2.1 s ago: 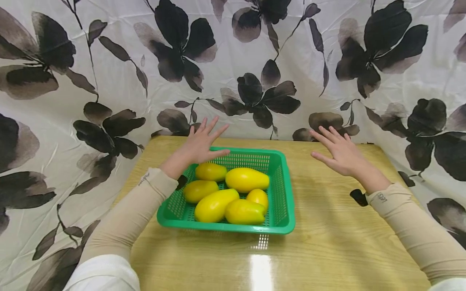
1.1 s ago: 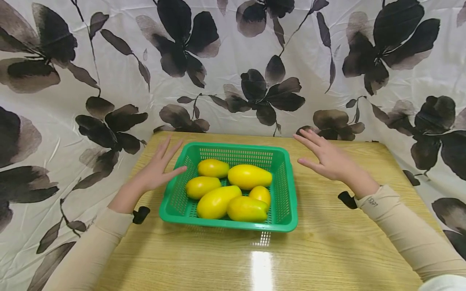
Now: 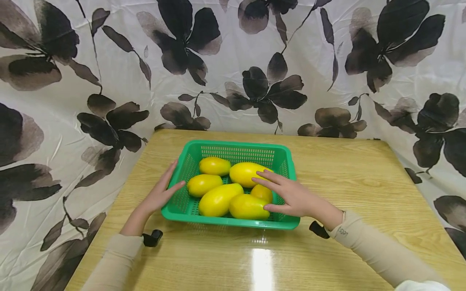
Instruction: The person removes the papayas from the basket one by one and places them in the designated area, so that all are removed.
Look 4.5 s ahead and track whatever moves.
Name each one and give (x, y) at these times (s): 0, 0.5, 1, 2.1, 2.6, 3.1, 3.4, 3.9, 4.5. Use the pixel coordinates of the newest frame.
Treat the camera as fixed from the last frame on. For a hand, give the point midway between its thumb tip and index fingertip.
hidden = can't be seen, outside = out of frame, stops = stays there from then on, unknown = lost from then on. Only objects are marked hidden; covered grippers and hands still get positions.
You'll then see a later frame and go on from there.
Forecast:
yellow papaya with green tip: (250, 207) (250, 207) (248, 207) (249, 203) (257, 191) (269, 180) (282, 173) (305, 164) (317, 162)
right hand: (252, 192) (241, 199) (237, 202) (237, 200) (245, 187) (258, 178) (271, 172) (295, 161) (308, 159)

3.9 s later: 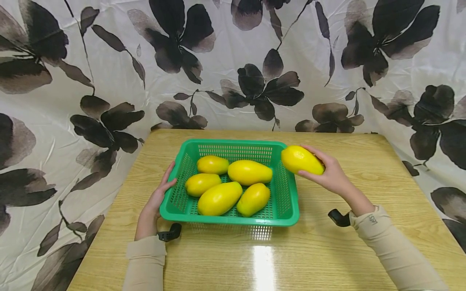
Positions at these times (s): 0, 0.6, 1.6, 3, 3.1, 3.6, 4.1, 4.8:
yellow papaya with green tip: (302, 161) (315, 159) (306, 171) stops
right hand: (292, 158) (306, 155) (297, 166) (306, 161) (309, 158) (316, 143) (297, 139) (259, 138)

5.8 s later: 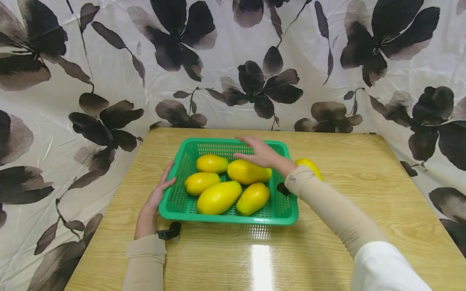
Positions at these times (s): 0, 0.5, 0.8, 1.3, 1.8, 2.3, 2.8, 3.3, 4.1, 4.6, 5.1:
large yellow papaya: (249, 172) (249, 172) (247, 172) (247, 171) (247, 172) (248, 170) (249, 165) (245, 164) (274, 160) (316, 157) (362, 163)
right hand: (228, 145) (227, 155) (227, 163) (227, 166) (229, 168) (231, 165) (229, 158) (224, 159) (253, 158) (293, 155) (338, 154)

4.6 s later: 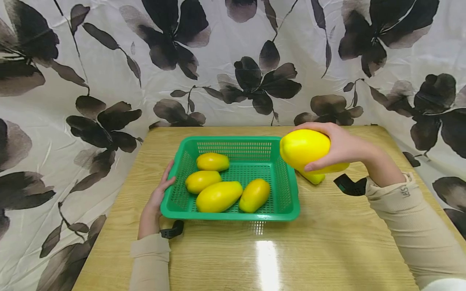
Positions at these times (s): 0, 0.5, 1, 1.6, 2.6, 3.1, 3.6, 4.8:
large yellow papaya: (313, 152) (361, 157) (362, 163) (349, 167) (344, 174) (343, 173) (343, 173) (341, 169)
right hand: (290, 150) (337, 148) (343, 152) (331, 156) (325, 163) (324, 163) (327, 160) (312, 147)

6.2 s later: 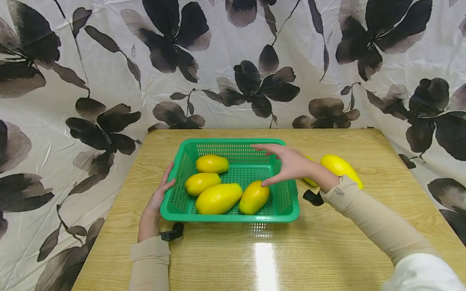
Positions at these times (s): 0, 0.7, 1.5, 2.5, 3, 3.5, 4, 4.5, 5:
small yellow-orange papaya: (254, 197) (254, 197) (254, 197) (254, 200) (255, 192) (250, 183) (247, 175) (260, 168) (270, 163)
right hand: (250, 165) (240, 177) (238, 191) (241, 202) (242, 195) (238, 187) (237, 181) (248, 173) (258, 168)

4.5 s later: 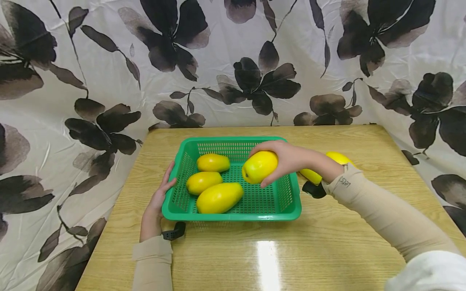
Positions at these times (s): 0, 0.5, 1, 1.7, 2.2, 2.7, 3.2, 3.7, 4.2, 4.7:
small yellow-orange papaya: (261, 167) (271, 162) (291, 156) (322, 155) (326, 163) (322, 177) (318, 183) (314, 186) stops
right hand: (249, 172) (258, 167) (277, 161) (305, 159) (310, 165) (309, 177) (305, 183) (301, 186) (300, 187) (306, 182)

